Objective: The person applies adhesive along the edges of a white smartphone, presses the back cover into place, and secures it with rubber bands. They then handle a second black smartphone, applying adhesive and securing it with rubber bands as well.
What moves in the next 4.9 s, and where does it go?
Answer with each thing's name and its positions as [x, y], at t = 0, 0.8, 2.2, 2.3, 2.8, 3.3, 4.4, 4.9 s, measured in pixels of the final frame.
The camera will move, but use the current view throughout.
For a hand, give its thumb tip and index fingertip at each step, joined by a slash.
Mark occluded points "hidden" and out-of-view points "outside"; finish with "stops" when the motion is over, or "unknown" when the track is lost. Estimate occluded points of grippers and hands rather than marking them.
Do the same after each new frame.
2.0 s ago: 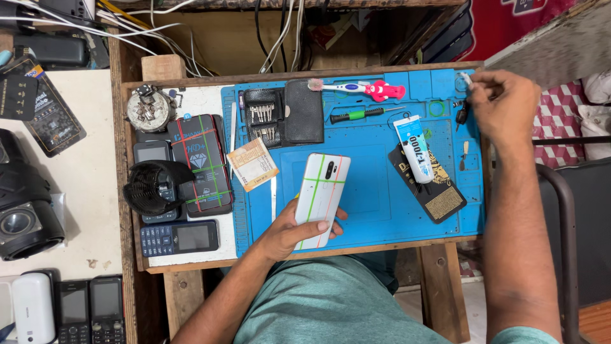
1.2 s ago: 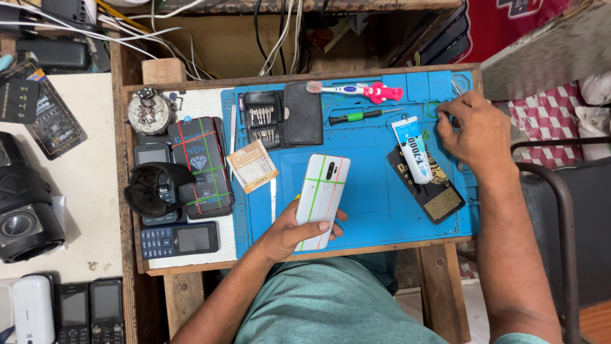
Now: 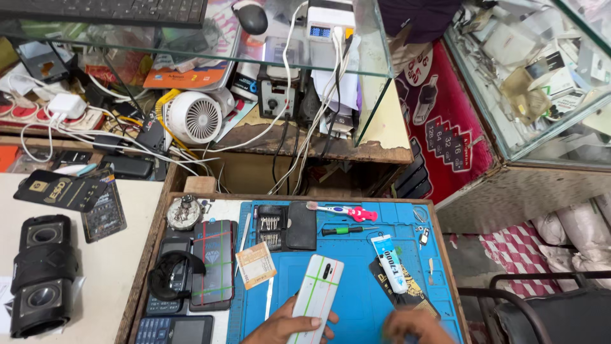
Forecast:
white smartphone: [316, 298] [316, 283] [321, 231] [322, 234] [364, 285] [359, 275] [356, 258] [354, 254]
green rubber band: hidden hidden [393, 276] [402, 278] [372, 286] hidden [345, 272] [345, 268]
red rubber band: hidden hidden [328, 232] [329, 235] hidden hidden [360, 262] [357, 257]
left hand: [318, 318]/[324, 289] [323, 304]/[329, 287] [314, 256]/[344, 232] [315, 257]/[345, 237] [333, 286]/[346, 271] [344, 298]/[351, 278] [322, 241]/[362, 269] [322, 246]/[358, 267]
right hand: [399, 326]/[399, 318] [394, 308]/[393, 272] [456, 303]/[454, 294] [455, 302]/[441, 274] [376, 327]/[354, 247] [358, 287]/[354, 251] [394, 249]/[402, 236] [365, 275]/[369, 274]

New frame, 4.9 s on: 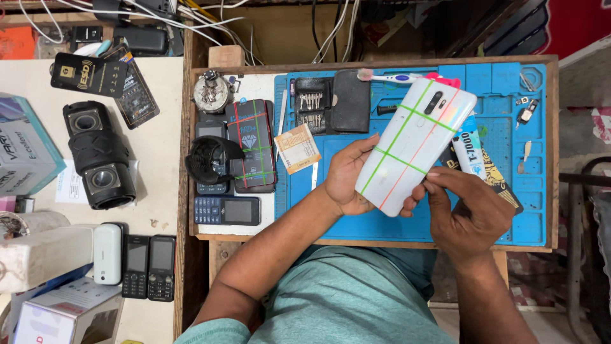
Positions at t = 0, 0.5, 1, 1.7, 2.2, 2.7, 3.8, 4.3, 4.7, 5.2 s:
white smartphone: [415, 146] [414, 156] [422, 155] [435, 153] [412, 158] [416, 166] [429, 190] [435, 216] [427, 199] [427, 189]
green rubber band: [401, 161] [398, 170] [410, 178] [404, 176] [400, 174] [403, 180] [416, 206] [419, 226] [413, 213] [417, 206]
red rubber band: [419, 150] [416, 157] [432, 163] [425, 164] [421, 165] [423, 172] [435, 202] [439, 228] [431, 208] [431, 199]
left hand: [372, 135]/[420, 163] [376, 142]/[419, 171] [384, 153]/[427, 166] [392, 183]/[419, 149] [370, 144]/[425, 164] [377, 153]/[425, 177] [402, 191]/[430, 186] [416, 210]/[435, 214] [404, 203]/[426, 197] [406, 197]/[427, 186]
right hand: [428, 176]/[435, 175] [449, 172]/[472, 148] [468, 151]/[481, 111] [451, 150]/[471, 119] [444, 155]/[473, 112] [433, 192]/[477, 119] [503, 187]/[487, 141] [465, 164]/[459, 178] [485, 171]/[472, 145] [474, 181]/[490, 158]

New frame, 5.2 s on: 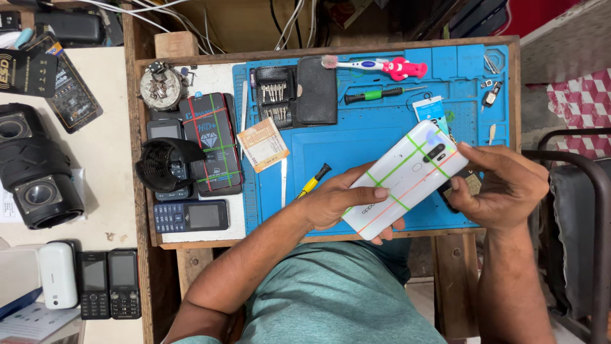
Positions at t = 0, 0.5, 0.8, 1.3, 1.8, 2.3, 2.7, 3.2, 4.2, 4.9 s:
white smartphone: [404, 180] [400, 178] [391, 164] [270, 122] [293, 155] [329, 115] [326, 121] [321, 116] [339, 127] [371, 197]
green rubber band: [394, 198] [390, 195] [373, 179] [275, 149] [311, 136] [344, 124] [344, 124] [335, 117] [355, 118] hidden
red rubber band: [409, 190] [405, 188] [396, 174] [284, 116] [303, 119] [320, 121] [320, 130] [320, 123] [332, 137] hidden
left hand: [384, 191]/[403, 175] [379, 189]/[402, 174] [366, 192]/[390, 176] [244, 158]/[292, 129] [307, 178]/[290, 126] [329, 132]/[320, 99] [331, 131]/[319, 97] [325, 126]/[321, 95] [341, 137]/[337, 117] [352, 183]/[387, 186]
right hand: [451, 170]/[466, 145] [456, 168]/[461, 140] [483, 144]/[498, 116] [491, 125]/[496, 114] [451, 127]/[453, 115] [398, 274]/[396, 265] [376, 249]/[378, 240] [379, 229]/[381, 217] [431, 147]/[452, 102] [395, 178]/[398, 137]

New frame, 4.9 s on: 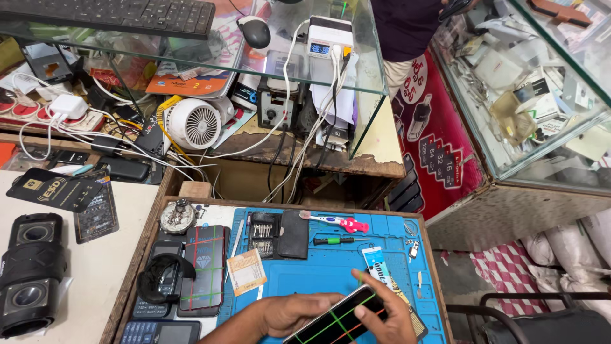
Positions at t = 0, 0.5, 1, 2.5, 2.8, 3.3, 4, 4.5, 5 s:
white smartphone: [342, 321] [355, 317] [358, 296] [354, 310] [339, 313] [337, 321] outside [350, 343] [348, 330]
green rubber band: hidden hidden hidden hidden [334, 309] [348, 327] outside outside [349, 326]
green rubber band: hidden hidden hidden [336, 315] [315, 340] outside outside outside outside
red rubber band: hidden hidden [357, 303] hidden [347, 322] [343, 326] outside outside [354, 335]
left hand: [328, 302]/[353, 312] outside/[357, 342] [355, 328]/[350, 314] [353, 343]/[348, 333] [354, 319]/[363, 326] [348, 310]/[363, 331] outside [362, 326]/outside [337, 279]/[376, 335]
right hand: [359, 305]/[359, 274] [367, 301]/[365, 275] [394, 294]/[388, 257] [364, 331]/[353, 306] [388, 297]/[387, 272] [374, 310]/[380, 290] [376, 303]/[365, 323] [383, 287]/[366, 290] [387, 319]/[392, 300]

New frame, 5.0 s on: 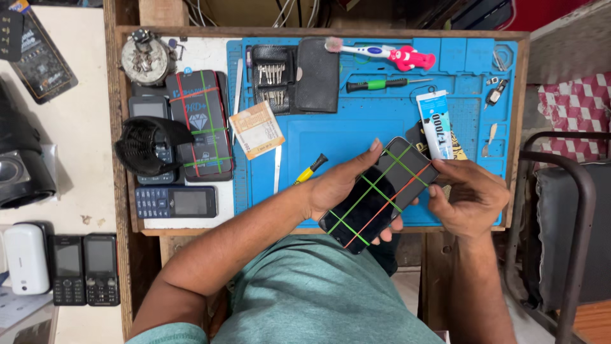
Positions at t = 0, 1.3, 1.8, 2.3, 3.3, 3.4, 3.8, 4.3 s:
white smartphone: [379, 194] [375, 195] [371, 200] [365, 210] [366, 207] [368, 207] [372, 210] [375, 194]
green rubber band: [382, 194] [383, 196] [383, 207] [375, 219] [375, 215] [377, 216] [381, 217] [383, 200]
green rubber band: [348, 227] [348, 228] [344, 230] [332, 240] [330, 234] [332, 235] [338, 239] [345, 229]
red rubber band: [388, 204] [384, 207] [376, 213] [373, 222] [385, 214] [377, 219] [379, 221] [384, 204]
left hand: [372, 139]/[415, 203] [383, 156]/[404, 199] [395, 182]/[390, 214] [382, 196]/[386, 225] [385, 189]/[396, 225] [386, 189]/[397, 222] [390, 185]/[397, 231] [390, 169]/[400, 205]
right hand: [432, 183]/[444, 160] [435, 170]/[422, 169] [432, 192]/[429, 177] [442, 191]/[438, 191] [450, 174]/[450, 170] [428, 186]/[431, 179] [429, 179]/[430, 174] [427, 186]/[443, 149]

